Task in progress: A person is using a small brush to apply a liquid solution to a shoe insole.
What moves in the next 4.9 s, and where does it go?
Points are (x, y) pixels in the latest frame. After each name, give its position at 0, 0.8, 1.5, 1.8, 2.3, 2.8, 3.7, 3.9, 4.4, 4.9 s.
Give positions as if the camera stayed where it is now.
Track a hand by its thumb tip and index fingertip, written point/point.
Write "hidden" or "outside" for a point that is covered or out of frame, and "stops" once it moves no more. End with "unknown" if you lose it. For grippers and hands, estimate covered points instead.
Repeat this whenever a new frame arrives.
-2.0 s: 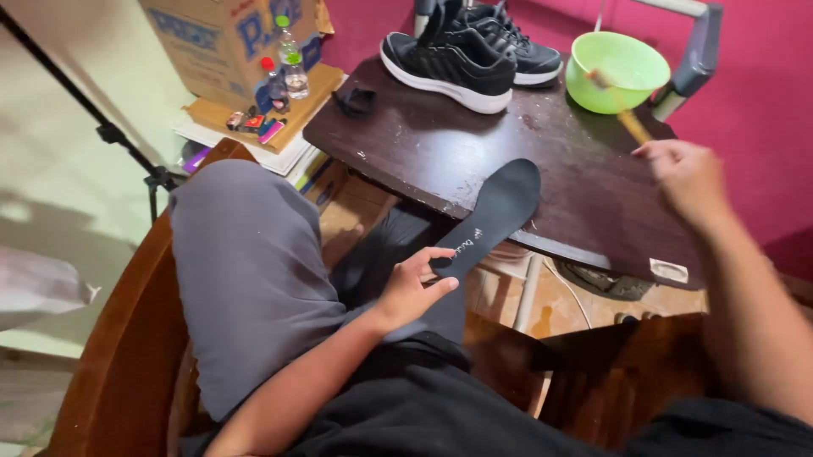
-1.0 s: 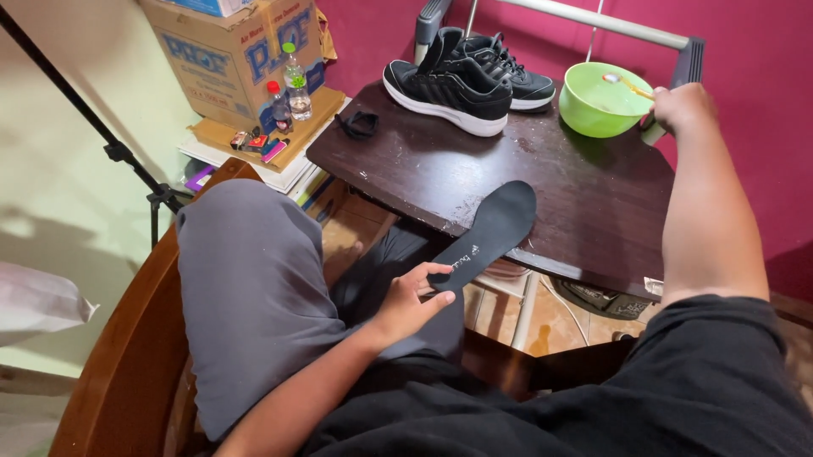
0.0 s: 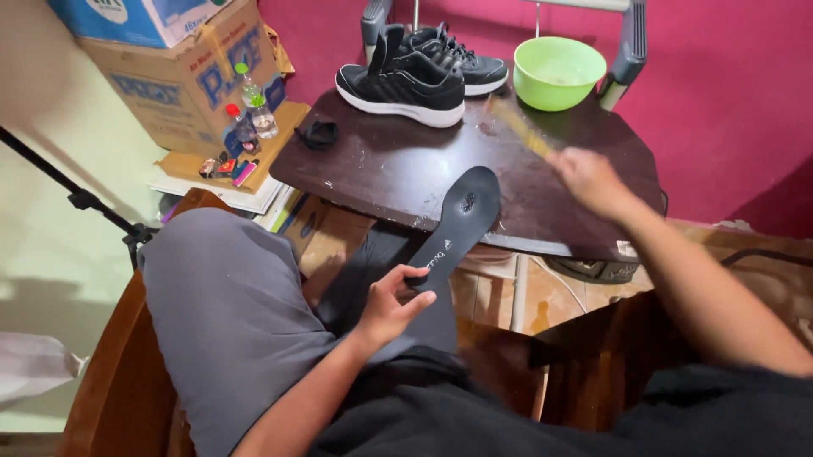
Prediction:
yellow toothbrush: (526, 132) (531, 90) (599, 128) (504, 231) (504, 243) (509, 256) (507, 238) (506, 246) (503, 248) (488, 249)
green plastic bowl: (558, 72) (565, 86) (592, 133) stops
left hand: (430, 296)/(423, 274) (427, 297)/(423, 276) (430, 296)/(425, 274) (439, 304)/(431, 280) (432, 298)/(426, 276) (432, 304)/(437, 278) (434, 299)/(438, 271) (435, 299)/(439, 269) (436, 301)/(441, 282) (429, 296)/(420, 256)
right hand: (551, 160)/(566, 174) (559, 110)/(569, 111) (603, 148)/(632, 163) (542, 249)/(550, 251) (545, 258)/(547, 261) (544, 270)/(555, 279) (546, 260)/(549, 265) (548, 261)/(556, 271) (536, 262)/(536, 268) (526, 269)/(525, 269)

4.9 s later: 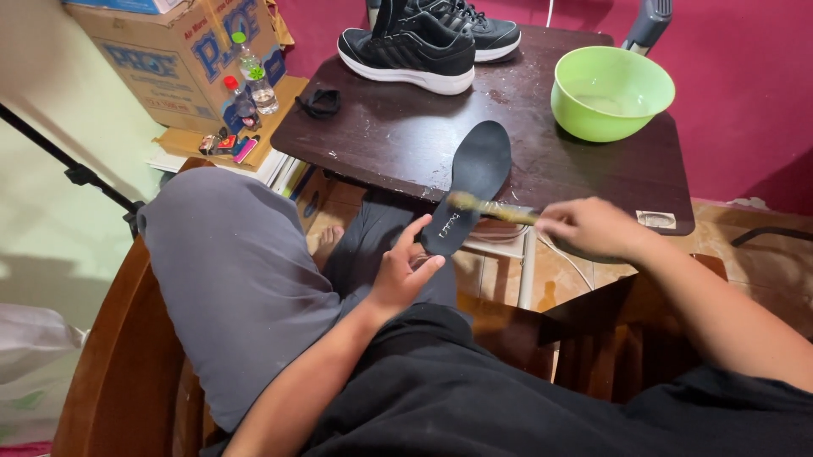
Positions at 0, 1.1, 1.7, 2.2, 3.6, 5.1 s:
black shoe insole: (470, 185) (470, 184) (470, 184) (466, 183) (448, 170) (448, 172)
yellow toothbrush: (498, 211) (475, 240) (506, 208) (511, 229) (494, 197) (474, 214)
left hand: (436, 260)/(427, 219) (437, 259)/(424, 220) (437, 259)/(425, 221) (436, 253)/(423, 215) (417, 248)/(409, 258) (410, 246)/(405, 252)
right hand: (539, 230)/(536, 232) (519, 252)/(515, 253) (545, 225)/(546, 230) (554, 228)/(559, 233) (533, 221)/(539, 232) (522, 237)/(510, 242)

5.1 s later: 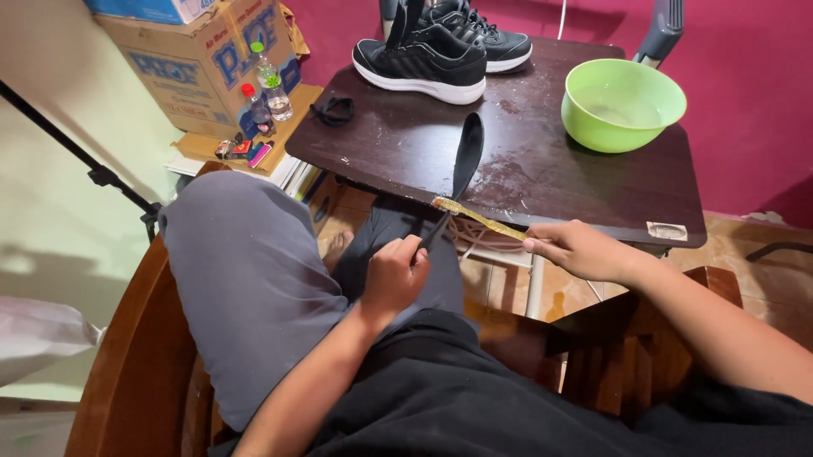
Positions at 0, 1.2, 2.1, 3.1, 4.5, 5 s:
black shoe insole: (460, 180) (467, 187) (467, 192) (455, 196) (450, 197) (445, 196)
yellow toothbrush: (485, 222) (501, 208) (525, 178) (505, 200) (473, 226) (482, 213)
left hand: (421, 252)/(416, 258) (425, 252)/(434, 222) (428, 255)/(434, 228) (428, 251)/(428, 229) (424, 239)/(416, 241) (424, 239)/(412, 245)
right hand: (533, 246)/(521, 250) (543, 228)/(546, 241) (567, 203)/(562, 219) (544, 227)/(541, 223) (519, 258)/(516, 265) (517, 252)/(526, 256)

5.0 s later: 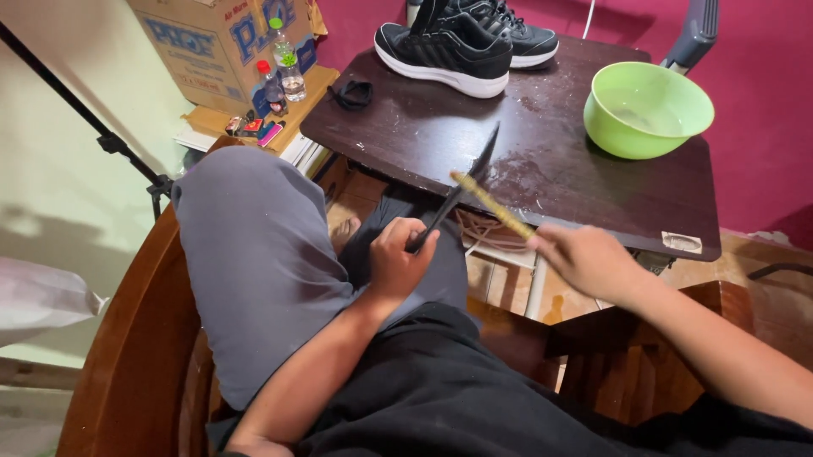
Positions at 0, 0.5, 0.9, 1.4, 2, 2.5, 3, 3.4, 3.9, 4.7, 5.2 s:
yellow toothbrush: (497, 208) (500, 198) (482, 232) (509, 193) (489, 222) (506, 210) (491, 218) (511, 190) (479, 252) (509, 189) (498, 210)
left hand: (436, 231)/(423, 236) (437, 233)/(416, 250) (438, 235)/(418, 253) (442, 238)/(420, 257) (442, 238)/(420, 255) (444, 240)/(420, 257) (444, 239)/(418, 257) (444, 240)/(419, 255) (442, 242)/(421, 256) (444, 240)/(420, 255) (437, 249)/(434, 205)
right hand: (529, 251)/(538, 255) (534, 234)/(544, 247) (534, 266)/(524, 264) (544, 226)/(537, 232) (533, 246)/(531, 252) (542, 241)/(536, 244) (535, 246)/(530, 248) (549, 224)/(544, 231) (524, 268)/(525, 276) (545, 223)/(543, 233) (542, 235)/(539, 241)

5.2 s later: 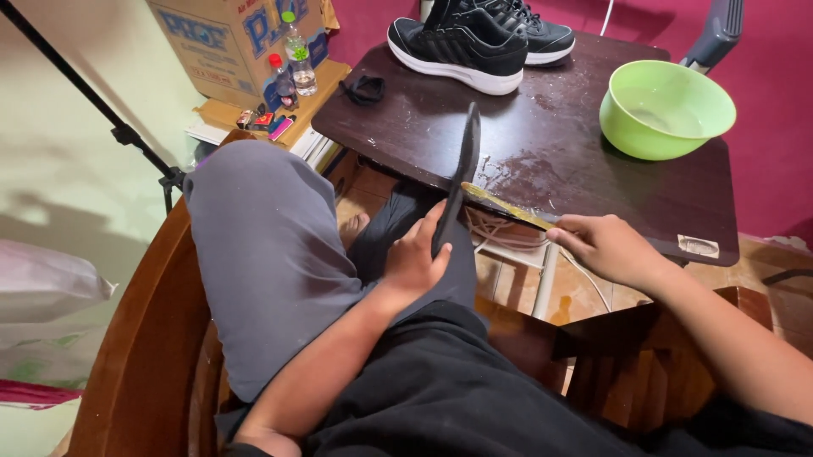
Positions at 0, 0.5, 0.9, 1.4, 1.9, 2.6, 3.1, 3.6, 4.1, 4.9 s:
black shoe insole: (462, 178) (477, 176) (478, 182) (468, 210) (459, 215) (474, 210) (469, 214) (465, 217) stops
left hand: (447, 248)/(446, 203) (441, 226)/(450, 186) (473, 213)/(461, 182) (475, 219)/(463, 216) (450, 243)/(453, 229) (463, 235)/(467, 213) (459, 240)/(464, 211) (462, 239)/(461, 220) (460, 241)/(454, 225) (459, 240)/(459, 227)
right hand: (555, 236)/(552, 241) (561, 238)/(561, 242) (549, 242)/(567, 255) (548, 244)/(557, 253) (557, 235)/(579, 252) (553, 239)/(573, 251) (555, 238)/(577, 250) (551, 243)/(566, 248) stops

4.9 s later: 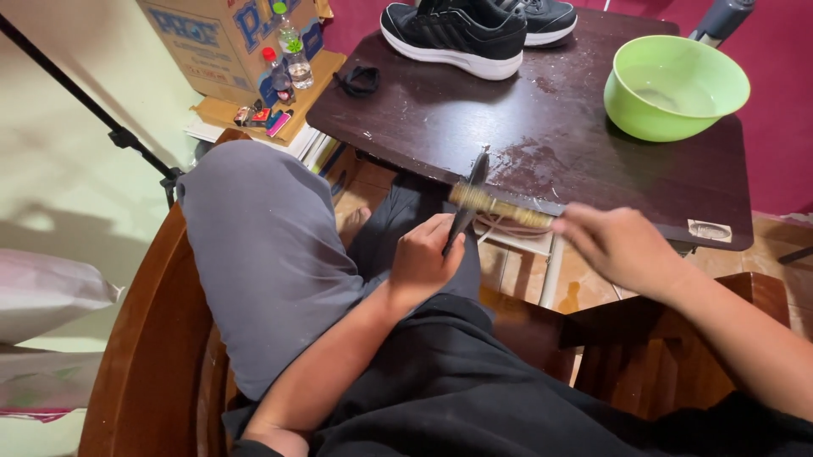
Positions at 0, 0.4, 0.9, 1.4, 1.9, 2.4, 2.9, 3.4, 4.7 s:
black shoe insole: (462, 212) (464, 213) (465, 216) (463, 219) (463, 217) (438, 220) (440, 224) (452, 208) (456, 217)
yellow toothbrush: (506, 209) (505, 236) (516, 198) (524, 185) (504, 219) (531, 182) (522, 187) (487, 245) (485, 247)
left hand: (459, 236)/(458, 223) (459, 239)/(460, 225) (458, 236)/(467, 217) (456, 237)/(465, 215) (461, 236)/(455, 219) (441, 228)/(430, 229) (452, 228)/(439, 224) (455, 216)/(457, 192) (463, 221)/(467, 199)
right hand: (556, 232)/(573, 245) (546, 253)/(565, 263) (562, 225)/(578, 247) (570, 213)/(593, 237) (554, 235)/(568, 250) (579, 212)/(584, 233) (569, 217)/(574, 237) (538, 264)/(539, 264) (536, 265)/(550, 268)

